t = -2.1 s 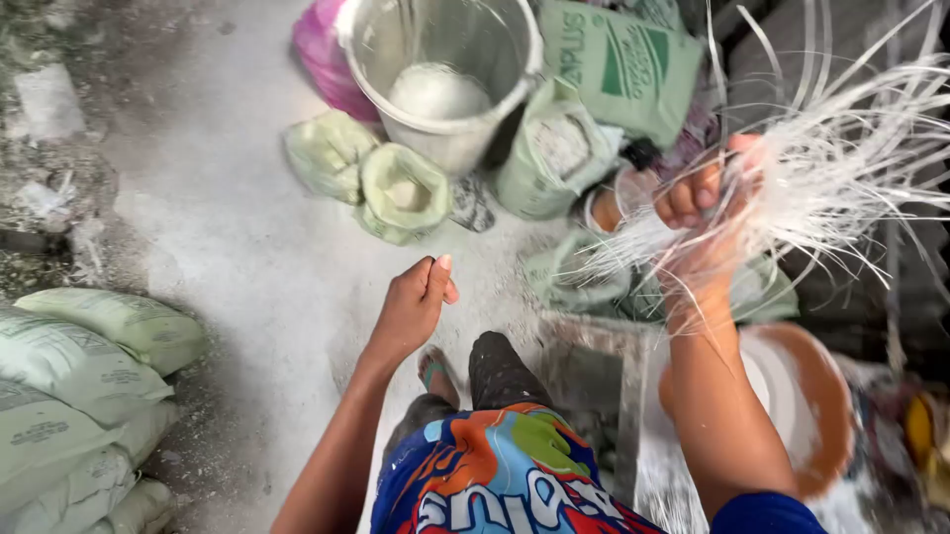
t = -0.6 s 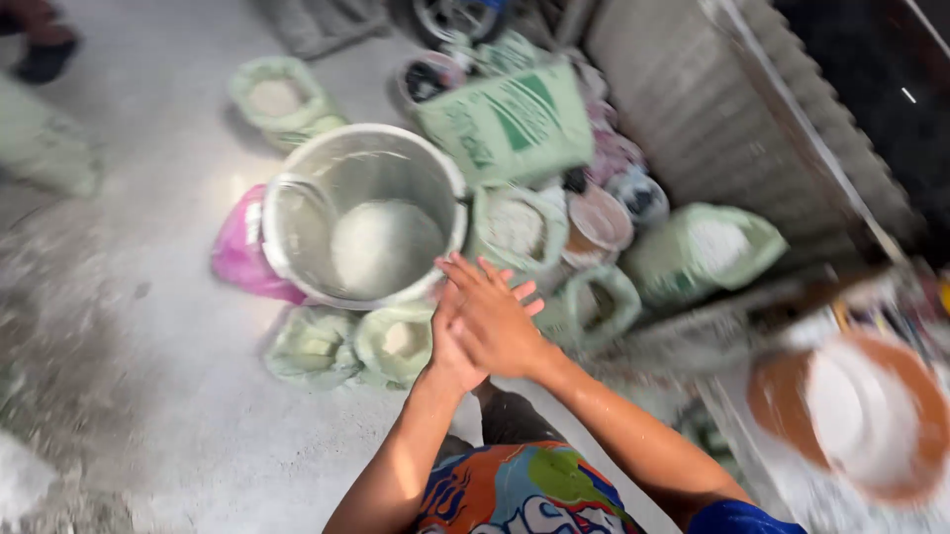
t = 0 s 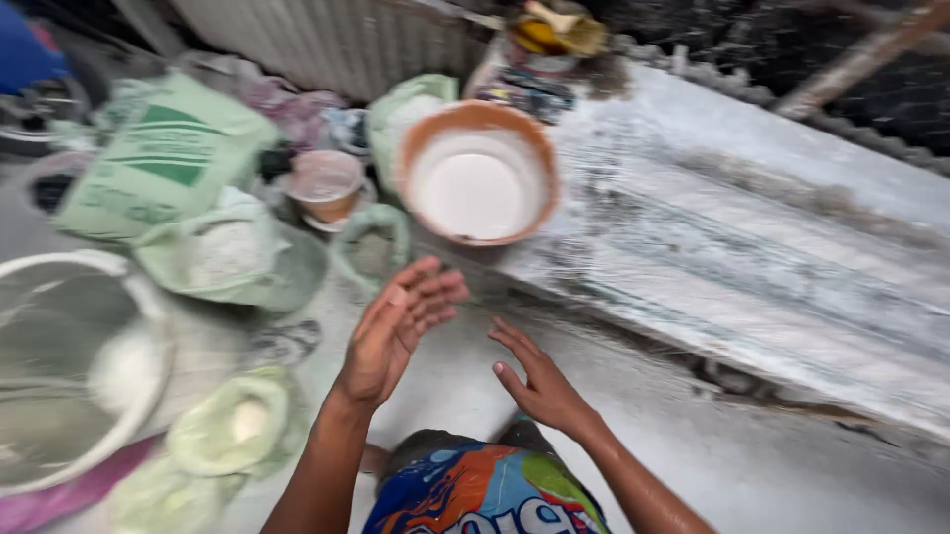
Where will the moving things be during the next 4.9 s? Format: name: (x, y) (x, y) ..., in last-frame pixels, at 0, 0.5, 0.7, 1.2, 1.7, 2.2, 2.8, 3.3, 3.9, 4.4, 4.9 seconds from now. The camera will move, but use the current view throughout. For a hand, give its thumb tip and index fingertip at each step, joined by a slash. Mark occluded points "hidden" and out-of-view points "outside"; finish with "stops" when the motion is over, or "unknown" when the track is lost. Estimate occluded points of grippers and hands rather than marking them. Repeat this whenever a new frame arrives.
white plaster-coated plastic scoop: hidden (549, 176) (524, 178) (629, 89) (717, 104) (666, 103) (475, 141) (449, 181) (495, 119) (703, 92) (680, 135)
left hand: (398, 295)/(429, 258) (556, 191)/(547, 196) (518, 189)/(519, 190) (620, 131)/(595, 103) (721, 109)/(704, 73) (641, 115)/(623, 88) (477, 147)/(451, 122) (469, 188)/(445, 180) (476, 130)/(458, 126) (683, 83)/(664, 97) (669, 130)/(647, 129)
right hand: (498, 369)/(486, 334) (749, 342)/(744, 322) (786, 332)/(774, 316) (788, 261)/(773, 251) (702, 143)/(719, 98) (743, 191)/(737, 190) (820, 231)/(822, 221) (693, 206)/(691, 194) (810, 240)/(806, 231) (857, 274)/(852, 265) (877, 306)/(873, 296)

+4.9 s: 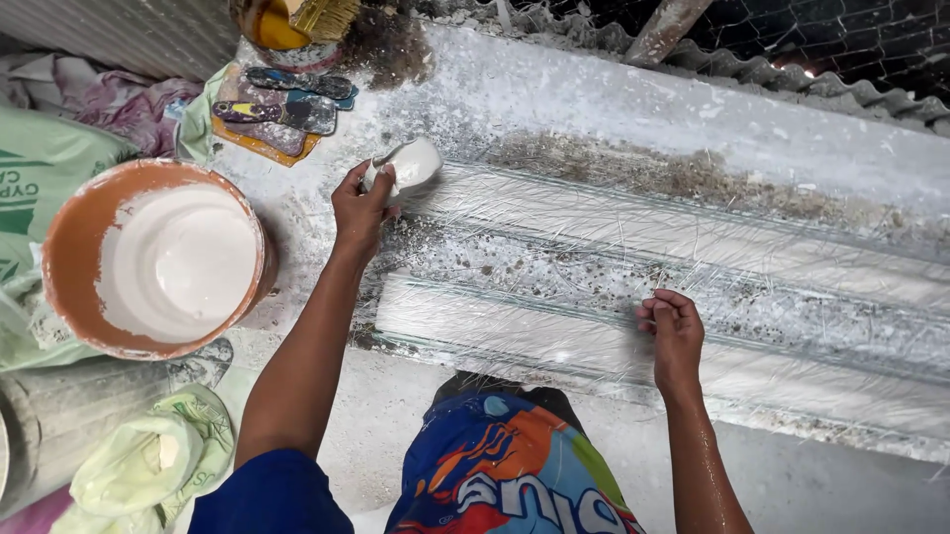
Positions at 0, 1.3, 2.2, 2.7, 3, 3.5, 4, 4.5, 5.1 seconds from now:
white plaster-coated plastic scoop: (407, 166) (593, 198) outside outside outside outside outside outside outside
left hand: (388, 166)/(378, 161) (594, 202)/(582, 176) outside outside outside outside outside outside outside
right hand: (659, 305)/(658, 293) (798, 391)/(799, 380) outside outside outside outside outside outside outside

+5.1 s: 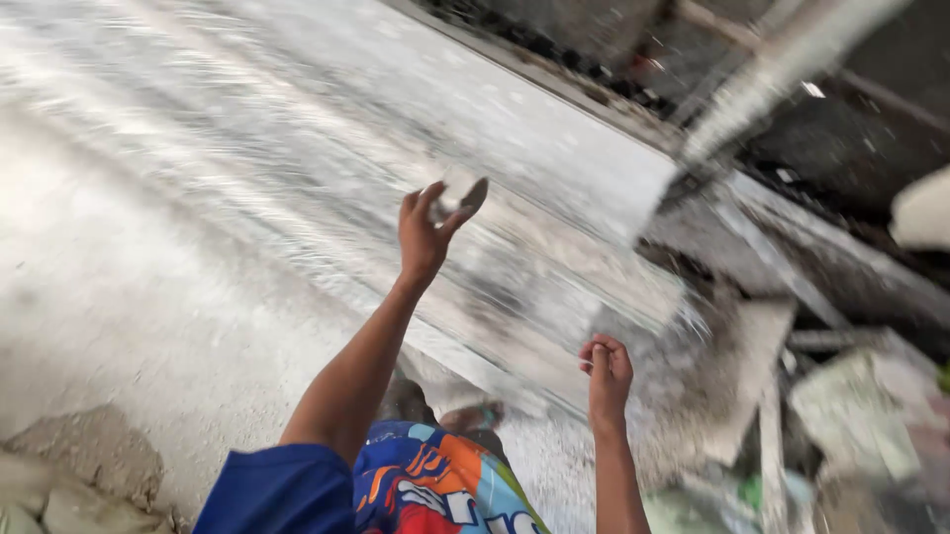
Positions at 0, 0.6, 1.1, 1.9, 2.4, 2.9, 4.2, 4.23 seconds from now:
white plaster-coated plastic scoop: (459, 203) outside outside outside outside outside outside outside
left hand: (472, 214)/(444, 184) outside/(7, 394) outside outside outside outside outside outside
right hand: (597, 346)/(596, 338) (239, 280)/(234, 271) outside outside outside outside outside outside

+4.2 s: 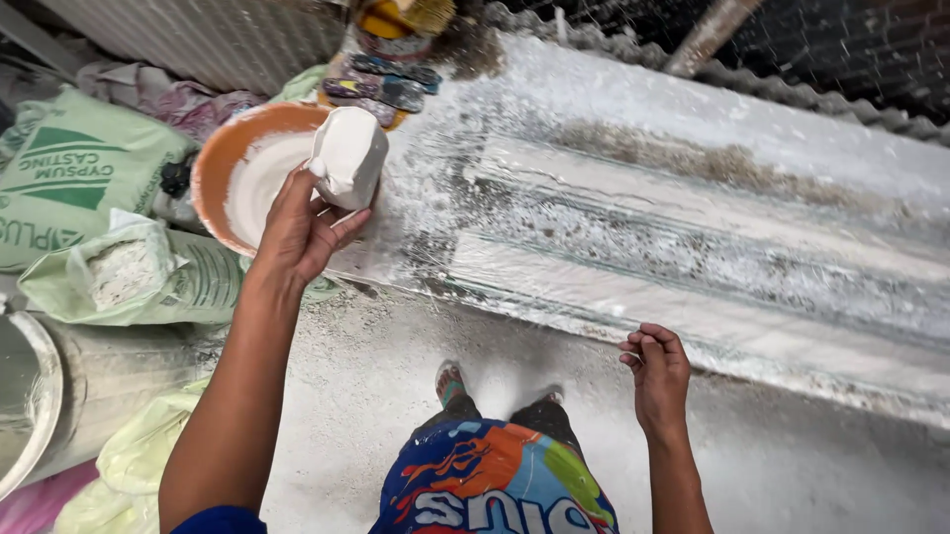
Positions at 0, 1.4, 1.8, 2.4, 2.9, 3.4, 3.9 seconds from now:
white plaster-coated plastic scoop: (347, 157) (481, 257) (566, 263) (866, 357) outside outside outside
left hand: (318, 170)/(327, 158) (478, 260)/(463, 240) (559, 271)/(555, 243) (866, 355)/(863, 329) outside outside outside
right hand: (648, 339)/(645, 327) (736, 454)/(739, 443) (795, 492)/(799, 480) outside outside outside outside

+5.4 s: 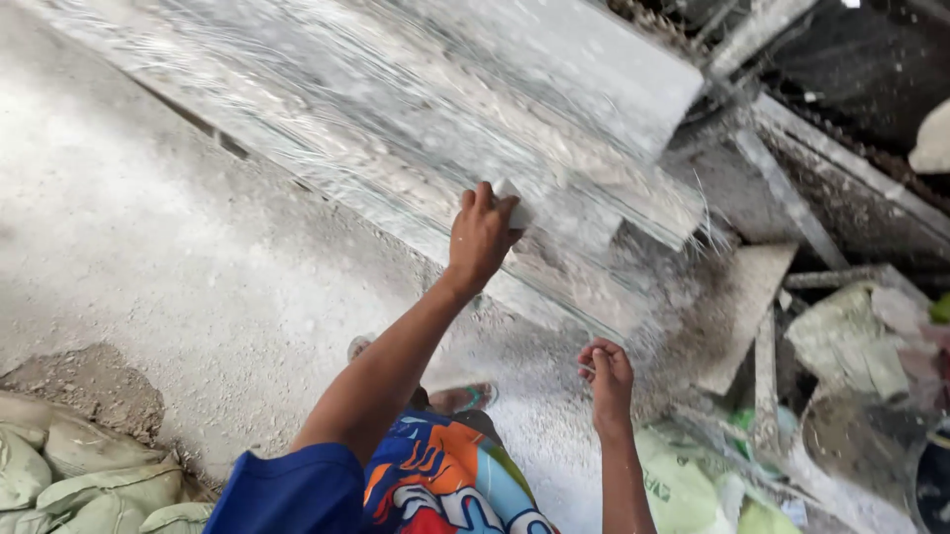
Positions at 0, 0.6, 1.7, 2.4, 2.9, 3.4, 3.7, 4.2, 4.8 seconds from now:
white plaster-coated plastic scoop: (509, 206) (42, 18) outside outside outside outside outside hidden hidden
left hand: (517, 236)/(515, 200) (89, 35)/outside outside outside outside outside outside outside outside
right hand: (598, 351)/(595, 343) (285, 186)/(288, 173) outside outside outside outside outside outside outside

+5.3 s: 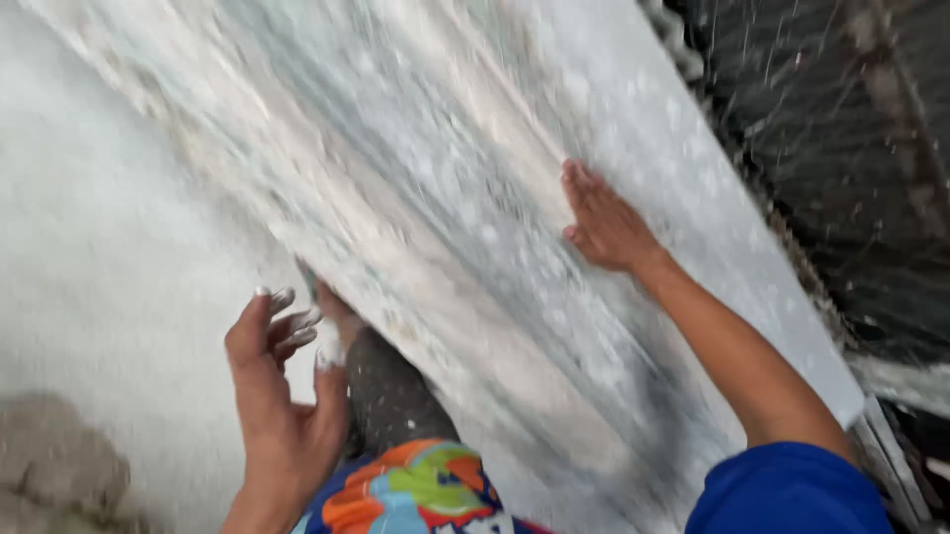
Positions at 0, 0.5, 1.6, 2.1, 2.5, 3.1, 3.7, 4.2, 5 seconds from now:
left hand: (325, 367)/(262, 299) outside outside outside outside outside outside outside/(148, 475) unknown
right hand: (566, 231)/(566, 174) (700, 385)/(694, 332) (828, 513)/(832, 476) (749, 460)/(759, 427) (802, 500)/(820, 484) (743, 450)/(767, 425) (655, 354)/(683, 320) (408, 136)/(425, 35) unknown

